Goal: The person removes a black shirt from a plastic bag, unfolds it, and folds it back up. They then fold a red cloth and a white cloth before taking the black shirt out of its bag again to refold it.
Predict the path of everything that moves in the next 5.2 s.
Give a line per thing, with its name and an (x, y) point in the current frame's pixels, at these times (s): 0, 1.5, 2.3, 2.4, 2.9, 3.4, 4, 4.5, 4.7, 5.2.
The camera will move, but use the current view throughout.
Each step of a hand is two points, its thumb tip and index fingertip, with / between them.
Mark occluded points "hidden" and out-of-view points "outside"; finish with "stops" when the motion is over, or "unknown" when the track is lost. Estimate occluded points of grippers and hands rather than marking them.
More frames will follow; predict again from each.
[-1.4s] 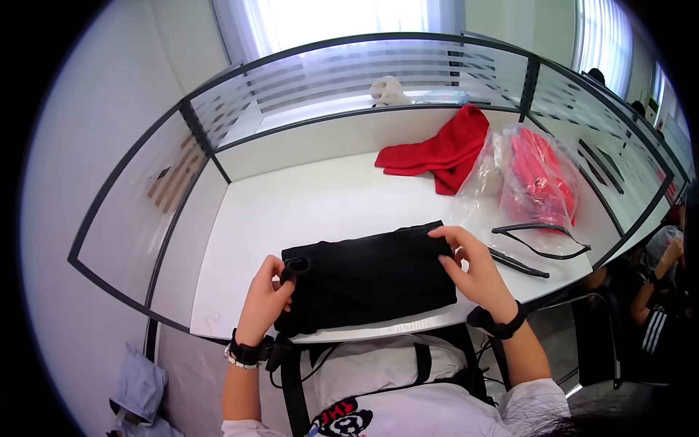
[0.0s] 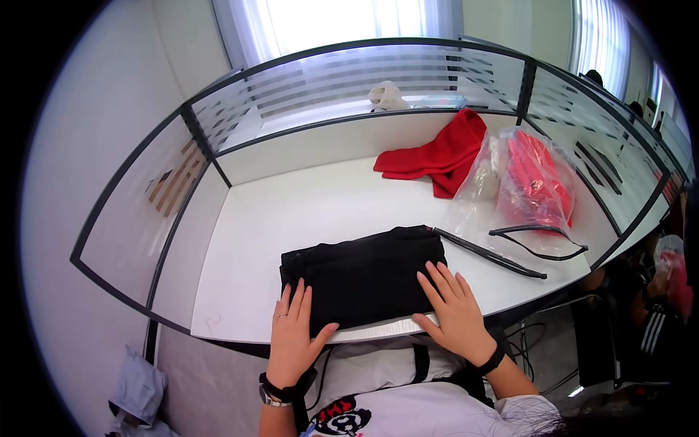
black shirt: (364, 280) (361, 287) (405, 318) (425, 310) (626, 299) (626, 187) hidden hidden hidden hidden
bright red patterned cloth with tag: (533, 177) (533, 177) (533, 177) (533, 177) (533, 177) (533, 177) (533, 177) (531, 195) (530, 188) (527, 139)
left hand: (335, 323)/(307, 285) (320, 348)/(311, 306) (373, 401)/(375, 363) (334, 379)/(306, 330) (274, 360)/(266, 333) (318, 350)/(319, 331) (336, 358)/(336, 340) (328, 362)/(327, 347) stops
right hand: (416, 315)/(423, 271) (426, 310)/(428, 274) (413, 381)/(392, 351) (465, 326)/(471, 294) (638, 336)/(668, 317) (667, 218)/(651, 201) (569, 205)/(570, 191) (539, 202)/(545, 174) (545, 183)/(546, 162) (559, 122)/(550, 94)

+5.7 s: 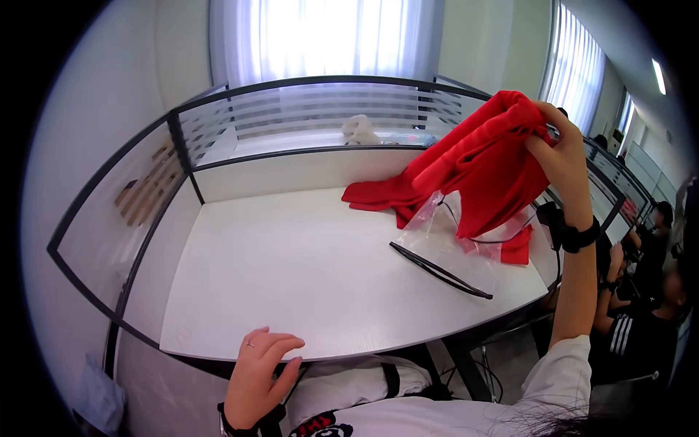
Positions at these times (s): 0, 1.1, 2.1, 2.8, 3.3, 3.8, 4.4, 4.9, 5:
bright red patterned cloth with tag: (486, 164) (357, 301) (370, 324) (417, 354) (381, 308) (340, 276) (333, 278) stops
left hand: (298, 359)/(300, 343) (314, 269)/(317, 270) (326, 306)/(325, 274) (347, 379)/(297, 319) (331, 287)/(331, 274) (285, 225)/(270, 210) (326, 350)/(309, 307) (291, 329)/(307, 310) (289, 335)/(306, 313)
right hand: (530, 136)/(522, 104) (408, 267)/(409, 223) (424, 315)/(425, 287) (487, 345)/(507, 331) (445, 290)/(437, 239) (393, 236)/(400, 202) (392, 308)/(389, 274) (396, 306)/(377, 286) (394, 309)/(374, 290)

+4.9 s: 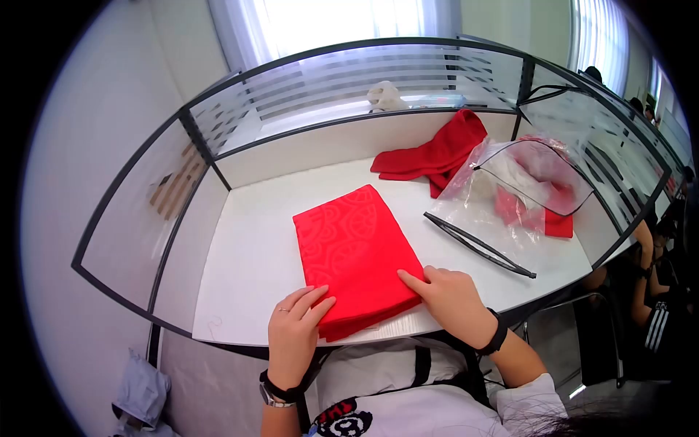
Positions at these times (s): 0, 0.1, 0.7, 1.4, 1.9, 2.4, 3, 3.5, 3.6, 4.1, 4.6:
bright red patterned cloth with tag: (356, 260) (356, 261) (358, 264) (361, 265) (359, 266) (361, 268) (364, 273) (359, 271) (358, 271) (365, 269) (358, 274)
left hand: (315, 317)/(330, 296) (314, 322)/(331, 300) (307, 289)/(324, 272) (322, 254)/(317, 228) (308, 226)/(308, 215) (343, 256)/(339, 230) (407, 244)/(388, 209) (368, 220)/(380, 207) (379, 220)/(379, 200) (380, 227)/(374, 203) (366, 356)/(365, 313)
right hand: (428, 288)/(407, 267) (427, 291)/(405, 271) (427, 295)/(405, 277) (428, 297)/(405, 281) (429, 299)/(404, 283) (428, 301)/(406, 283) (419, 307)/(402, 283) (414, 308)/(399, 280) (412, 308)/(397, 280) (413, 311)/(399, 280) (417, 329)/(403, 304)

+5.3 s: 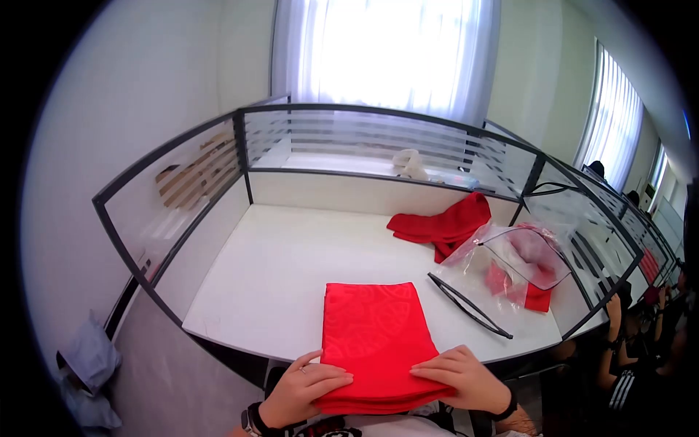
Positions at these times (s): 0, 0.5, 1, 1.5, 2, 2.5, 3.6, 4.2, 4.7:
bright red patterned cloth with tag: (377, 344) (385, 341) (380, 336) (383, 331) (385, 328) (389, 323) (388, 327) (382, 332) (388, 378)
left hand: (332, 393)/(350, 373) (350, 357)/(348, 330) (351, 336)/(339, 307) (355, 315)/(350, 300) (358, 316)/(342, 285) (379, 330)/(377, 300) (367, 348)/(362, 312) (341, 368)/(354, 329) (342, 387)/(343, 362)
right hand: (436, 393)/(414, 364) (433, 375)/(431, 329) (419, 333)/(426, 310) (422, 320)/(433, 292) (422, 335)/(417, 319) (409, 330)/(410, 308) (412, 340)/(415, 310) (414, 368)/(415, 321) (432, 395)/(436, 356)

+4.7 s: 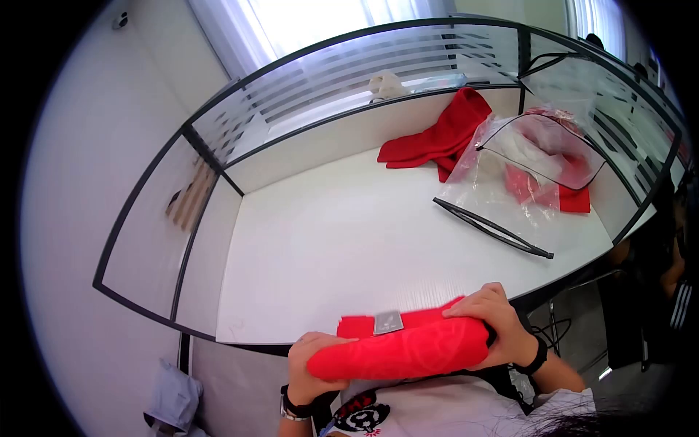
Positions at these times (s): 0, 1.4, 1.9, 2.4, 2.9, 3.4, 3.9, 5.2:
bright red patterned cloth with tag: (399, 347) (682, 245) (637, 238) hidden hidden hidden hidden hidden
frosted plastic bag with black zipper: (538, 151) (538, 151) (538, 151) (538, 151) (538, 151) (558, 99) (482, 66) (307, 330)
left hand: (355, 365)/(347, 339) (329, 316)/(336, 318) (328, 315)/(336, 318) unknown
right hand: (457, 357)/(449, 312) (670, 242)/(665, 226) (643, 236)/(640, 240) (643, 230)/(643, 226) (580, 187)/(600, 156) (612, 136)/(608, 119) (596, 73)/(573, 46) (374, 363)/(352, 314)

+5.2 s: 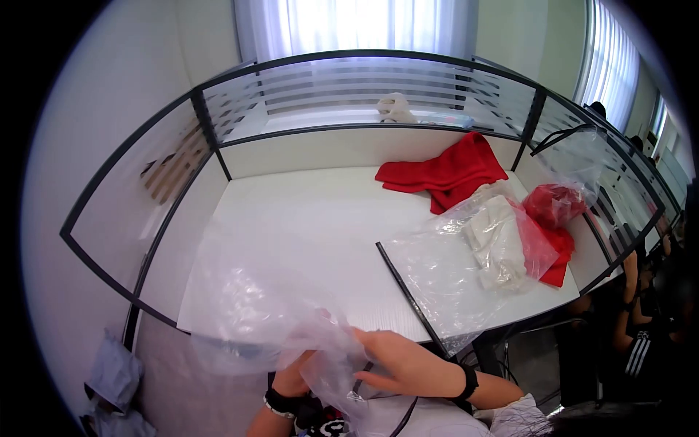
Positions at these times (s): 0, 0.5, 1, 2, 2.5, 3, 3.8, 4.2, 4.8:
frosted plastic bag with black zipper: (286, 333) (312, 323) (307, 355) (299, 384) (357, 375) (673, 256) hidden hidden hidden
clear plastic bag with black zipper: (464, 264) (464, 264) (464, 264) (464, 264) (464, 264) (464, 264) (464, 264) (458, 267) (413, 148)
white cloth: (495, 243) (495, 243) (495, 243) (495, 243) (495, 243) (495, 243) (495, 243) (495, 243) (370, 222)
left hand: (336, 361)/(331, 331) (333, 350)/(302, 343) (268, 361)/(259, 291) (196, 343)/(202, 351) (199, 352)/(208, 325) (178, 345)/(184, 335) (244, 336)/(254, 337) (253, 330)/(268, 330) (177, 269)/(196, 270)
right hand: (362, 375)/(348, 324) (340, 402)/(327, 353) (370, 389)/(370, 381) (407, 403)/(380, 375) (512, 362)/(501, 339) (646, 310)/(651, 306) (523, 275)/(535, 244) (533, 220)/(536, 221) (466, 34)/(465, 34)

